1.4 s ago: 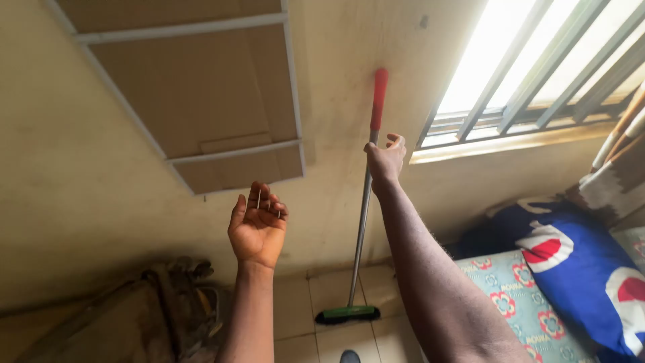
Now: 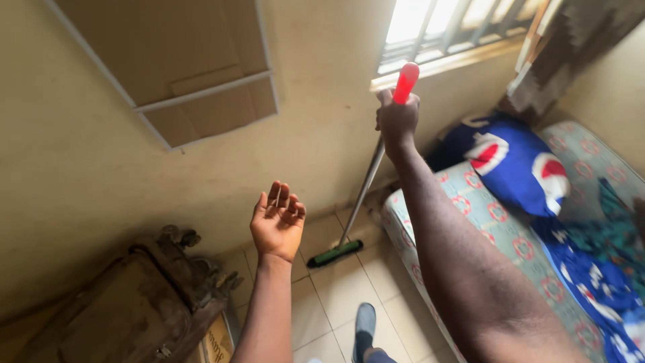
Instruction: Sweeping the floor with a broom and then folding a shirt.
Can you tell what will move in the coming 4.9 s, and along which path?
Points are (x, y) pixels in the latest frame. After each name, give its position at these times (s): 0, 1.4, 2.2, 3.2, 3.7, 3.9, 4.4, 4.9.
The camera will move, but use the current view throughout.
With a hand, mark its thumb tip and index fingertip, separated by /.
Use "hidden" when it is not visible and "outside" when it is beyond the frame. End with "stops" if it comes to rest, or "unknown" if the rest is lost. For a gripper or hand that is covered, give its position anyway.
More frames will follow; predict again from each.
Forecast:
broom with red grip and green head: (375, 164) (496, 342) (432, 286) outside (488, 314) (484, 333) outside outside
left hand: (263, 193)/(275, 186) (490, 343)/(485, 338) (430, 288)/(419, 277) outside (475, 313)/(475, 311) (469, 330)/(475, 331) outside outside
right hand: (384, 92)/(382, 102) (633, 348)/outside (521, 279)/(511, 304) outside outside outside outside unknown

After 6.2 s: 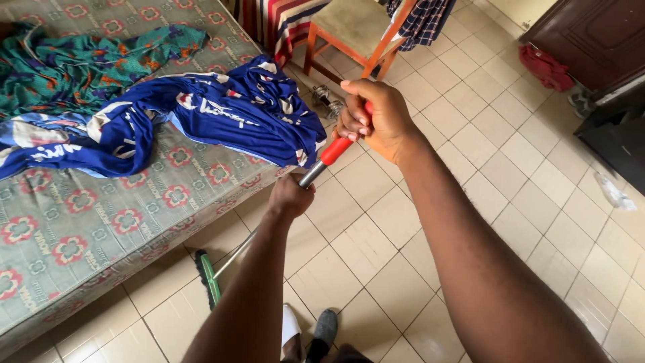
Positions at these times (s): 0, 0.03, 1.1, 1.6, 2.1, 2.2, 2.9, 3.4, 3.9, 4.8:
broom with red grip and green head: (306, 180) (304, 182) (348, 199) (422, 181) (308, 242) (298, 256) (351, 176) (250, 220) (253, 234) (474, 141)
left hand: (308, 186)/(312, 186) (305, 185)/(308, 187) (328, 209)/(336, 206) (391, 179)/(386, 178) (290, 242)/(292, 240) (277, 263)/(283, 256) (333, 181)/(345, 174) (248, 220)/(252, 212) (254, 225)/(238, 218) (439, 149)/(441, 149)
right hand: (347, 82)/(372, 115) (344, 82)/(368, 116) (408, 133)/(424, 154) (514, 100)/(529, 125) (341, 200)/(365, 209) (329, 217)/(348, 225) (390, 95)/(420, 108) (253, 145)/(288, 158) (267, 195)/(288, 212) (550, 65)/(572, 81)

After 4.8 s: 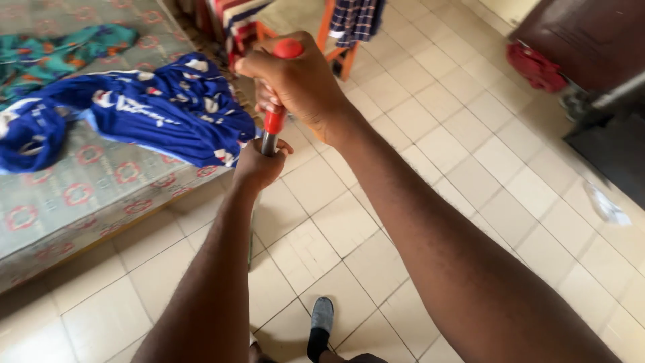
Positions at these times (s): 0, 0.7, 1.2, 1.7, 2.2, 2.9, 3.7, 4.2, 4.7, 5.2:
broom with red grip and green head: (268, 147) (113, 243) (182, 187) (146, 163) (107, 231) (307, 140) (243, 204) (247, 217) (333, 120) (282, 178)
left hand: (281, 154)/(289, 153) (137, 240)/(147, 233) (209, 191)/(215, 183) (184, 164)/(199, 165) (137, 231)/(142, 229) (302, 149)/(307, 148) (236, 202)/(229, 203) (247, 210)/(236, 209) (323, 124)/(325, 130) (274, 172)/(271, 184)
right hand: (245, 66)/(271, 85) (49, 194)/(61, 206) (144, 117)/(172, 125) (25, 75)/(70, 84) (43, 184)/(84, 191) (326, 72)/(350, 85) (245, 156)/(261, 172) (246, 180)/(267, 189) (350, 50)/(370, 58) (285, 132)/(310, 133)

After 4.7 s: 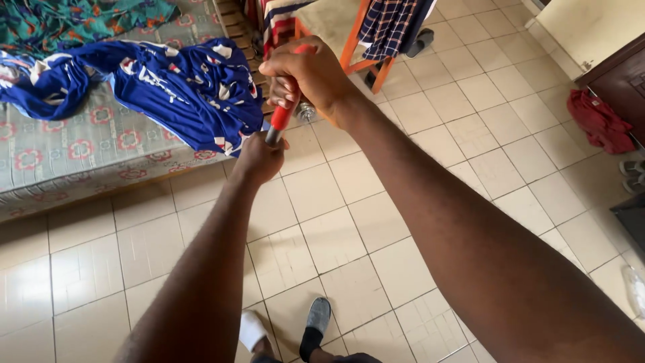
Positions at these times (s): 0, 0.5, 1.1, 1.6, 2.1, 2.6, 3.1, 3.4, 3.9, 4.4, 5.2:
broom with red grip and green head: (272, 139) (185, 195) (93, 329) (160, 248) (146, 249) (259, 245) (426, 212) (433, 209) (327, 187) (357, 121) (334, 90)
left hand: (279, 139)/(283, 145) (205, 183)/(201, 194) (125, 304)/(122, 305) (195, 237)/(213, 221) (185, 228)/(201, 227) (259, 241)/(273, 236) (407, 207)/(417, 206) (404, 201)/(414, 204) (307, 188)/(315, 187) (343, 136)/(353, 135) (328, 103)/(324, 99)
right hand: (265, 68)/(289, 80) (142, 153)/(180, 157) (46, 343)/(78, 342) (97, 223)/(129, 227) (29, 208)/(106, 250) (278, 219)/(297, 243) (508, 166)/(518, 197) (503, 167)/(507, 194) (377, 129)/(381, 168) (404, 58)/(412, 83) (364, 29)/(374, 51)

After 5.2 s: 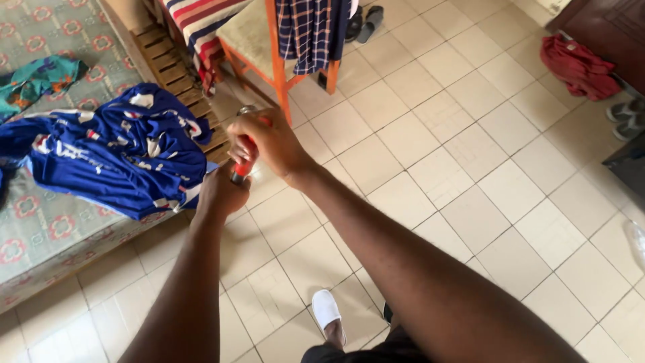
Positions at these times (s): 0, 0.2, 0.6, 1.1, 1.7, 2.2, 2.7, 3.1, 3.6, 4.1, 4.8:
broom with red grip and green head: (237, 178) (256, 170) (359, 140) (479, 101) (418, 116) (470, 113) (552, 93) (414, 135) (289, 266) (362, 210) (313, 240)
left hand: (248, 174)/(246, 168) (263, 173)/(255, 166) (344, 151)/(347, 138) (452, 117)/(456, 112) (393, 123)/(386, 116) (439, 125)/(437, 117) (510, 106)/(502, 117) (387, 136)/(381, 142) (281, 265)/(276, 251) (352, 209)/(359, 196) (306, 232)/(310, 233)
right hand: (229, 129)/(253, 150) (265, 129)/(282, 149) (416, 94)/(423, 116) (567, 39)/(573, 61) (477, 60)/(485, 82) (545, 68)/(553, 86) outside (466, 66)/(486, 89) (305, 233)/(325, 245) (406, 151)/(430, 170) (331, 218)/(359, 218)

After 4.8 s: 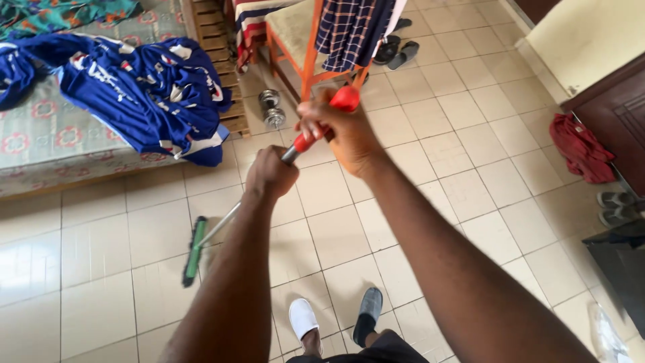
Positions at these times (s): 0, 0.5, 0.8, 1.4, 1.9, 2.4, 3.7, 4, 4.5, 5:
broom with red grip and green head: (288, 156) (267, 214) (349, 203) (525, 186) (401, 240) (339, 291) outside outside (496, 325) (616, 335)
left hand: (286, 166)/(289, 170) (261, 220)/(265, 219) (332, 211)/(338, 207) (485, 195)/(484, 195) (370, 231)/(371, 234) (320, 287)/(323, 273) outside outside (450, 303)/(453, 295) (525, 296)/(533, 297)
right hand: (304, 109)/(325, 120) (286, 183)/(300, 197) (386, 175)/(405, 188) (602, 155)/(621, 171) (442, 210)/(462, 223) (372, 272)/(391, 285) outside outside (575, 317)/(602, 329) outside

